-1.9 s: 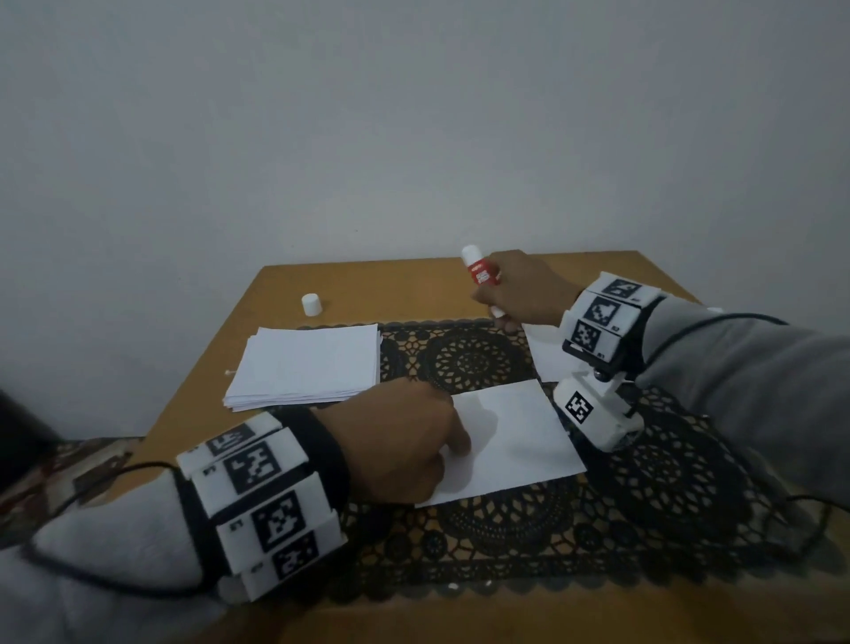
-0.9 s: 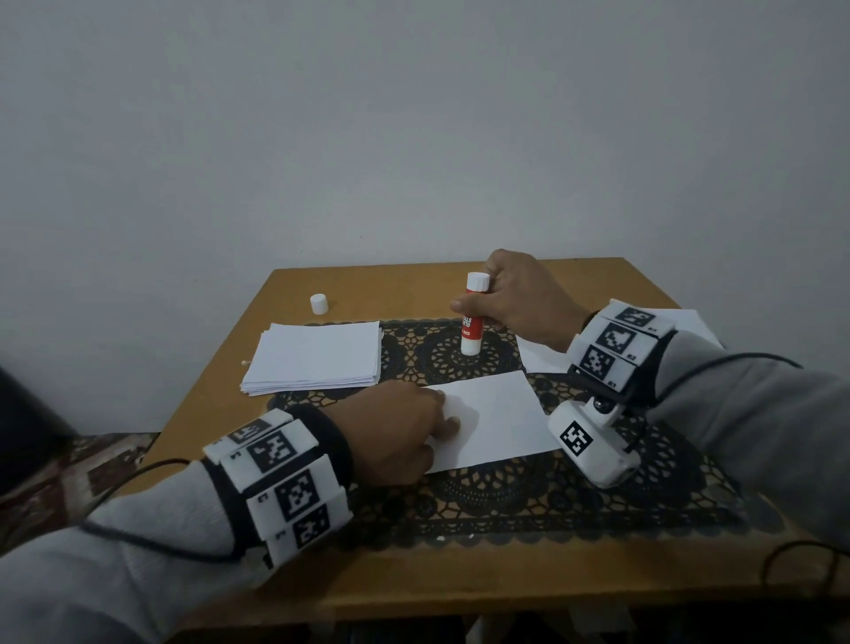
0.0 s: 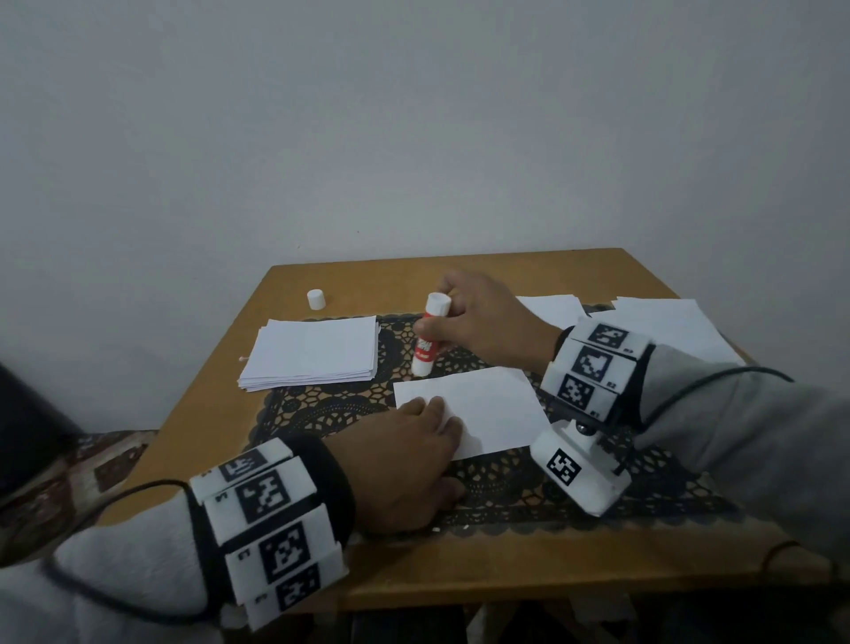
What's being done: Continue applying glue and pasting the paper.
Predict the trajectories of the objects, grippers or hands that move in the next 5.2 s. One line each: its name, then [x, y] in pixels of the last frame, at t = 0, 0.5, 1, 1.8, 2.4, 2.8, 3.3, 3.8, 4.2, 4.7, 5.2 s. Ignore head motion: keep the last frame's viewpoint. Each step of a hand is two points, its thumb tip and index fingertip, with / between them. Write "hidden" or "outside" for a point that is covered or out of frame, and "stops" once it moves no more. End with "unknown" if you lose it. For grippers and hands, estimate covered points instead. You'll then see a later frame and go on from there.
red and white glue stick: [429, 337] [417, 357] [489, 343] [512, 349] [514, 373] [543, 401] [579, 362] [579, 369] [544, 338] [481, 345] [492, 388]
white paper sheet: [469, 414] [469, 414] [469, 414] [469, 414] [469, 414] [469, 414] [474, 416] [473, 401] [453, 407] [445, 413] [446, 412]
left hand: [466, 482]/[467, 413] [471, 482]/[466, 418] [469, 467]/[460, 430] [454, 429]/[489, 383] [454, 427]/[490, 382] [467, 421]/[491, 383] [466, 429]/[468, 366] [464, 381]/[499, 324] [442, 408]/[452, 364] [440, 423]/[449, 376] [440, 420]/[448, 375]
right hand: [412, 327]/[435, 309] [397, 356]/[407, 341] [476, 345]/[483, 339] [497, 333]/[510, 329] [503, 344]/[525, 347] [515, 374]/[536, 378] [563, 333]/[583, 340] [564, 336]/[582, 349] [530, 309]/[545, 315] [473, 335]/[477, 343] [480, 381]/[490, 392]

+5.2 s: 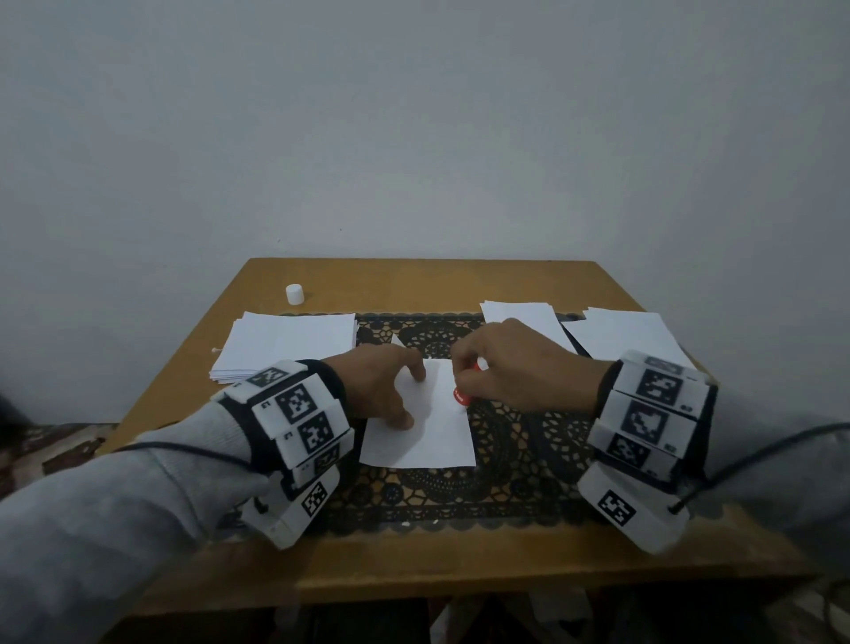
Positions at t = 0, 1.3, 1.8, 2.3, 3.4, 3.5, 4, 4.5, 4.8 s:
red and white glue stick: [466, 388] [498, 357] [494, 373] [544, 403] [460, 278] stops
white paper sheet: [421, 410] [437, 403] [437, 406] stops
white paper sheet: [627, 336] [627, 336] [627, 336] [627, 336] [627, 336] [627, 336] [627, 336] [654, 337] [652, 337]
left hand: [414, 418]/[424, 375] [400, 406]/[418, 391] [416, 423]/[437, 385] [420, 427]/[439, 387] [421, 412]/[442, 387] [423, 413]/[444, 384] [425, 422]/[437, 388] stops
right hand: [455, 381]/[465, 392] [487, 347]/[490, 363] [483, 367]/[488, 384] [535, 401]/[524, 396] [452, 294]/[468, 271] [464, 287]/[479, 267] [626, 378]/[626, 351] [625, 390]/[614, 369] [626, 389]/[618, 374]

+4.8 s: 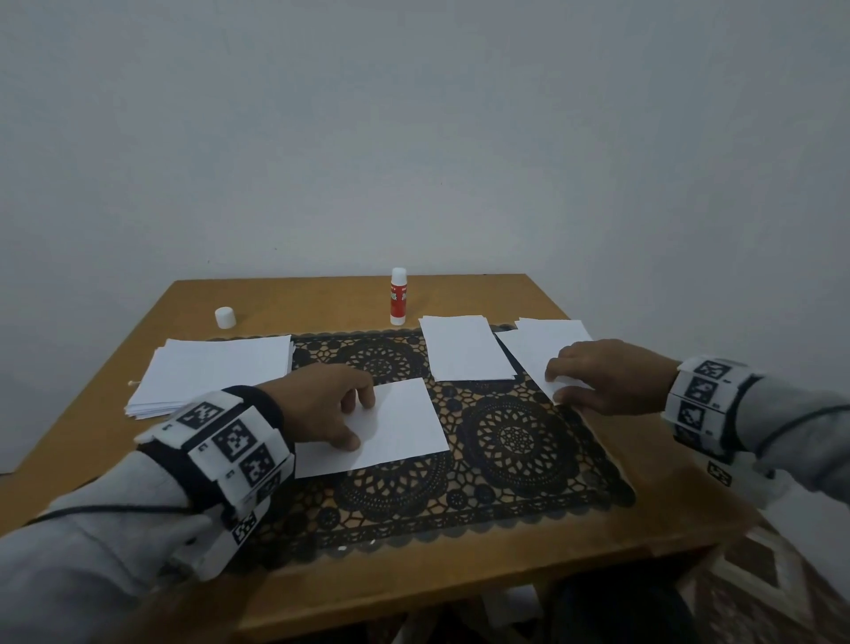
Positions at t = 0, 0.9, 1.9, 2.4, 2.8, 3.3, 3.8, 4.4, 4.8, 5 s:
white paper sheet: [547, 349] [543, 349] [540, 350] [522, 323] [427, 360] [369, 386] [365, 402] [367, 422] stops
left hand: [363, 441]/[373, 407] [364, 441]/[375, 406] [365, 438]/[374, 405] [370, 427]/[373, 399] [343, 354]/[339, 372] [309, 388]/[293, 404] [310, 401]/[296, 418] [314, 420]/[291, 433] stops
right hand: [552, 393]/[545, 380] [547, 386]/[549, 362] [552, 383]/[568, 389] [556, 308]/[568, 316] [473, 313]/[483, 326] [419, 384]/[413, 375] [421, 399]/[437, 398] [422, 415]/[443, 414] stops

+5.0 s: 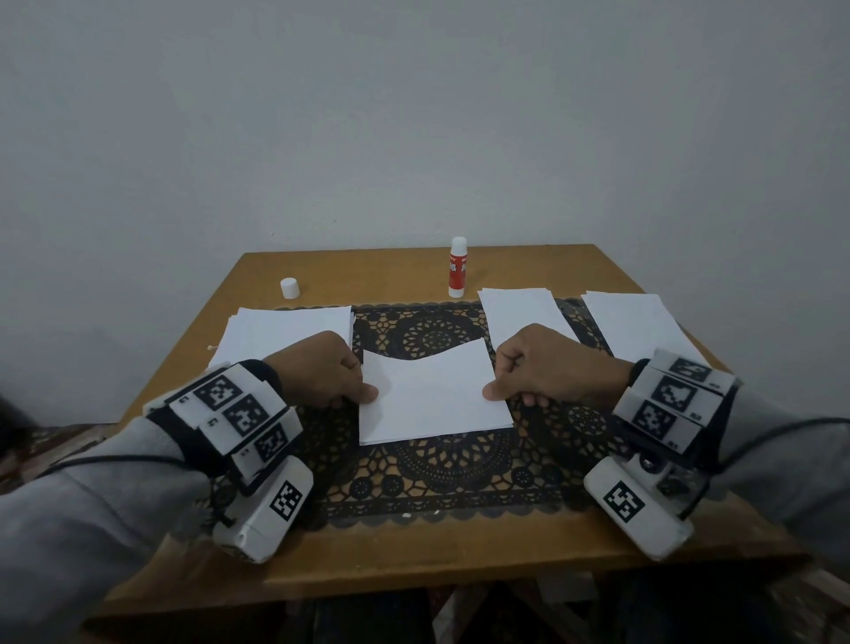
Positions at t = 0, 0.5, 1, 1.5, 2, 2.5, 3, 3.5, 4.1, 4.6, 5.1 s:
left hand: [376, 392]/[351, 400] [381, 394]/[359, 383] [402, 430]/[376, 403] [401, 435]/[374, 403] [399, 432]/[378, 403] [399, 435]/[375, 403] [399, 434]/[376, 401] [402, 432]/[390, 368] [372, 396]/[377, 359] [403, 463]/[399, 394] [443, 426]/[429, 368]
right hand: [482, 391]/[505, 390] [481, 394]/[505, 384] [462, 419]/[487, 385] [482, 424]/[502, 383] [418, 430]/[441, 381] [455, 423]/[477, 354] [434, 425]/[446, 354] [438, 462]/[445, 379] [460, 429]/[453, 361] stops

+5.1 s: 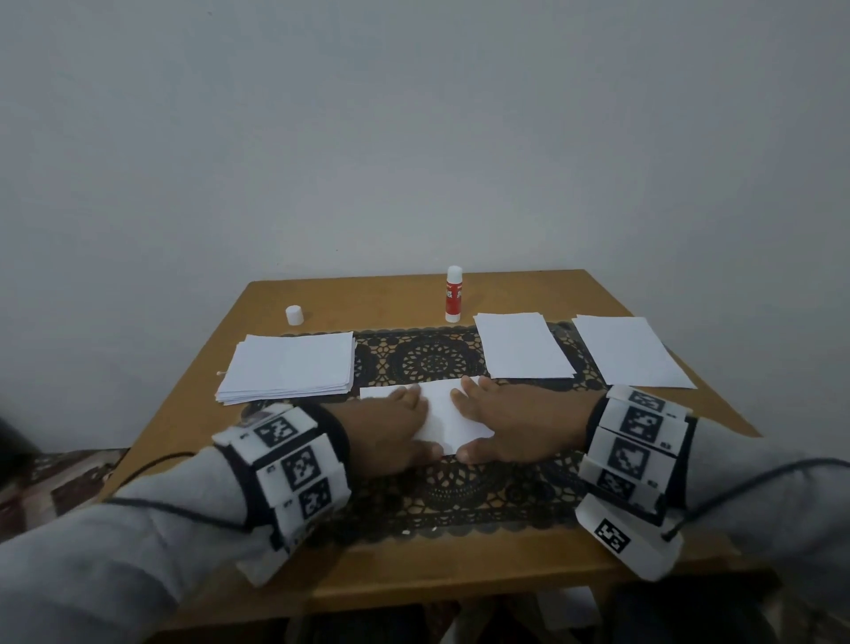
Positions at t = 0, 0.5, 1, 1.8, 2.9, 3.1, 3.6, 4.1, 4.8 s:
white paper sheet: [436, 418] [436, 418] [436, 418] [436, 418] [432, 421] [433, 418] [376, 374] [291, 348] [298, 356]
left hand: [441, 446]/[427, 391] [447, 472]/[429, 405] [430, 449]/[423, 396] [420, 457]/[393, 398] [415, 435]/[403, 380] [412, 431]/[403, 389] [331, 357]/[329, 352] [246, 349]/[240, 338] [297, 329]/[300, 324]
right hand: [458, 452]/[452, 385] [458, 452]/[452, 387] [447, 447]/[451, 386] [444, 449]/[452, 392] [462, 416]/[475, 403] [465, 415]/[474, 398] [436, 366]/[457, 387] [350, 342]/[355, 351] [444, 330]/[459, 336]

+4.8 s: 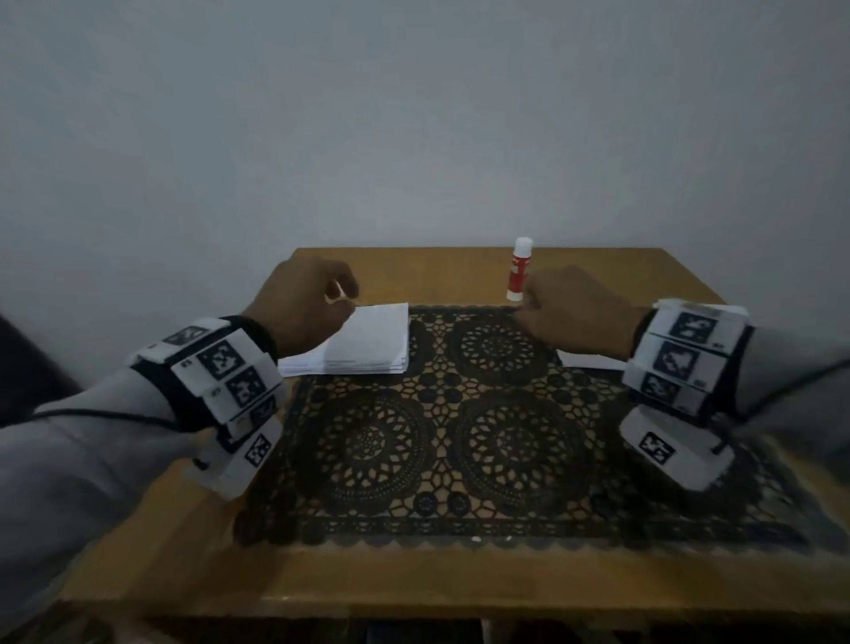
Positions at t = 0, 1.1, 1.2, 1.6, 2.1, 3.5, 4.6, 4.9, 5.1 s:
red and white glue stick: [519, 270] [519, 270] [519, 270] [519, 270] [519, 270] [513, 285] [536, 351] [560, 342] [563, 319]
white paper sheet: [591, 360] [630, 327] [630, 326] [626, 333] [570, 366] [499, 412] [499, 412] [508, 412] [510, 415]
left hand: [353, 300]/[356, 295] [606, 344]/[592, 349] [608, 339]/[593, 347] [607, 353]/[592, 348] [512, 377]/[519, 383] [450, 468]/[475, 430] [493, 478]/[492, 440] [483, 444]/[518, 403] [494, 435]/[525, 394]
right hand: [515, 310]/[533, 317] [664, 312]/[674, 327] [664, 312]/[675, 326] [661, 314]/[682, 326] [662, 319]/[674, 333] [503, 299]/[520, 301] [519, 343]/[539, 348] [547, 325]/[565, 331] [547, 300]/[566, 306]

